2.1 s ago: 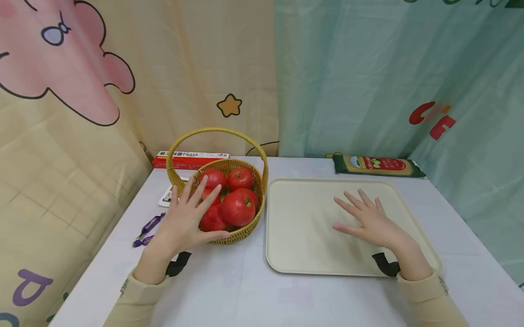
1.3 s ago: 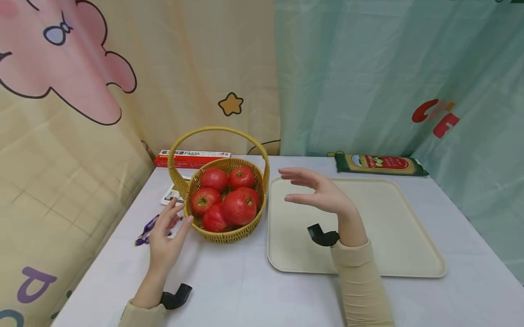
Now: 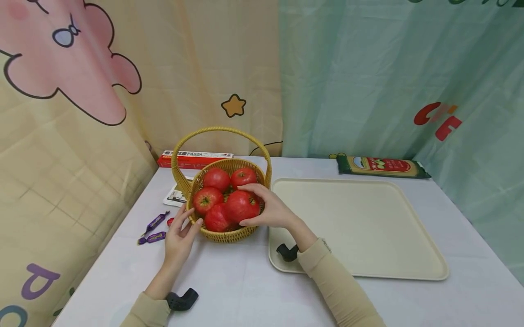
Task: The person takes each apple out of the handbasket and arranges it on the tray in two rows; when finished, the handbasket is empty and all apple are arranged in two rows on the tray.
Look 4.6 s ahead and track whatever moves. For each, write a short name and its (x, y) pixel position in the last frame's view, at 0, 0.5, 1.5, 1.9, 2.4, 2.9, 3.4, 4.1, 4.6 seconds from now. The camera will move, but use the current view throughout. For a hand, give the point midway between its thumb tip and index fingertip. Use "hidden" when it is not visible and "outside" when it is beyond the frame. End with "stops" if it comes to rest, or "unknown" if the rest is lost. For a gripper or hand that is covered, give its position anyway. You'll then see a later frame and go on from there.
red apple: (243, 206) (290, 182) (301, 186) stops
red apple: (250, 198) (250, 198) (250, 198) (250, 198) (250, 198) (246, 201) (244, 203) (250, 197) (319, 173)
right hand: (237, 205) (288, 179) (297, 182) (295, 168) (247, 189) (234, 201) (235, 205) (242, 199) (314, 171)

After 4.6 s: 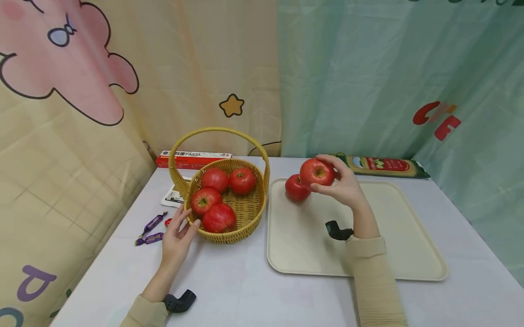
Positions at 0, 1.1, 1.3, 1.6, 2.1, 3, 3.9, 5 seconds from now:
red apple: (317, 174) (342, 186) stops
red apple: (219, 218) (219, 218) (219, 218) (219, 218) (219, 218) (217, 218) (243, 191) (384, 175)
right hand: (313, 171) (345, 177) (346, 166) (319, 154) (230, 187) (209, 217) (238, 189) (386, 170)

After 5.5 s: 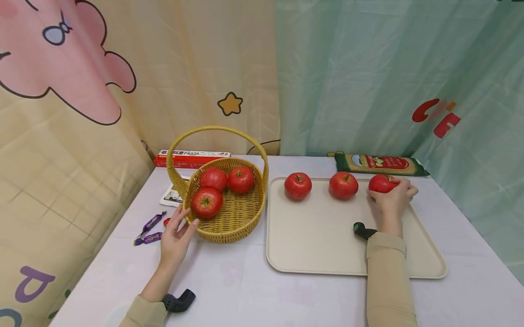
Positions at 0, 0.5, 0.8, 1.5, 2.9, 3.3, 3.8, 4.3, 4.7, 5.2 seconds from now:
red apple: (207, 202) (207, 202) (207, 202) (207, 202) (204, 209) (216, 209) (267, 205) (301, 218) (301, 226) (301, 226)
right hand: (385, 185) (393, 168) (379, 145) (239, 177) (199, 212) (210, 210) (263, 205) (299, 218) (299, 225) (291, 213)

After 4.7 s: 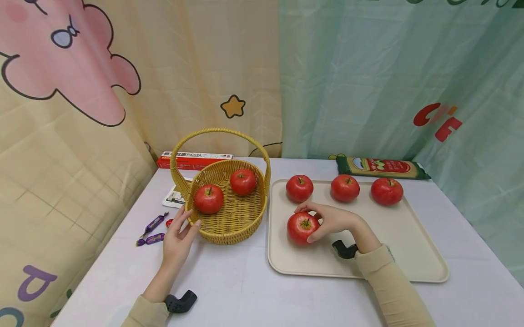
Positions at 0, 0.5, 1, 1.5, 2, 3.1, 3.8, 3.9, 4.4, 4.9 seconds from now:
red apple: (209, 199) (209, 199) (209, 199) (209, 198) (206, 199) (261, 207) (350, 224) (354, 227) (358, 230) (358, 230)
right hand: (301, 227) (293, 214) (238, 192) (206, 196) (200, 199) (254, 207) (345, 225) (349, 229) (348, 221) (267, 191)

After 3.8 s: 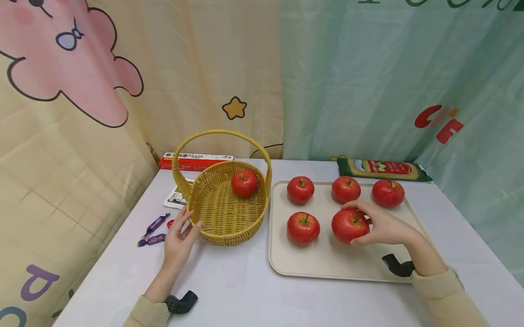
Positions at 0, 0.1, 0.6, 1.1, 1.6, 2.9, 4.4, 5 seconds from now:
red apple: (244, 183) (244, 183) (244, 183) (244, 183) (241, 182) (232, 203) (357, 185) (413, 220)
right hand: (346, 227) (350, 230) (349, 223) (268, 192) (228, 181) (223, 201) (355, 181) (414, 214)

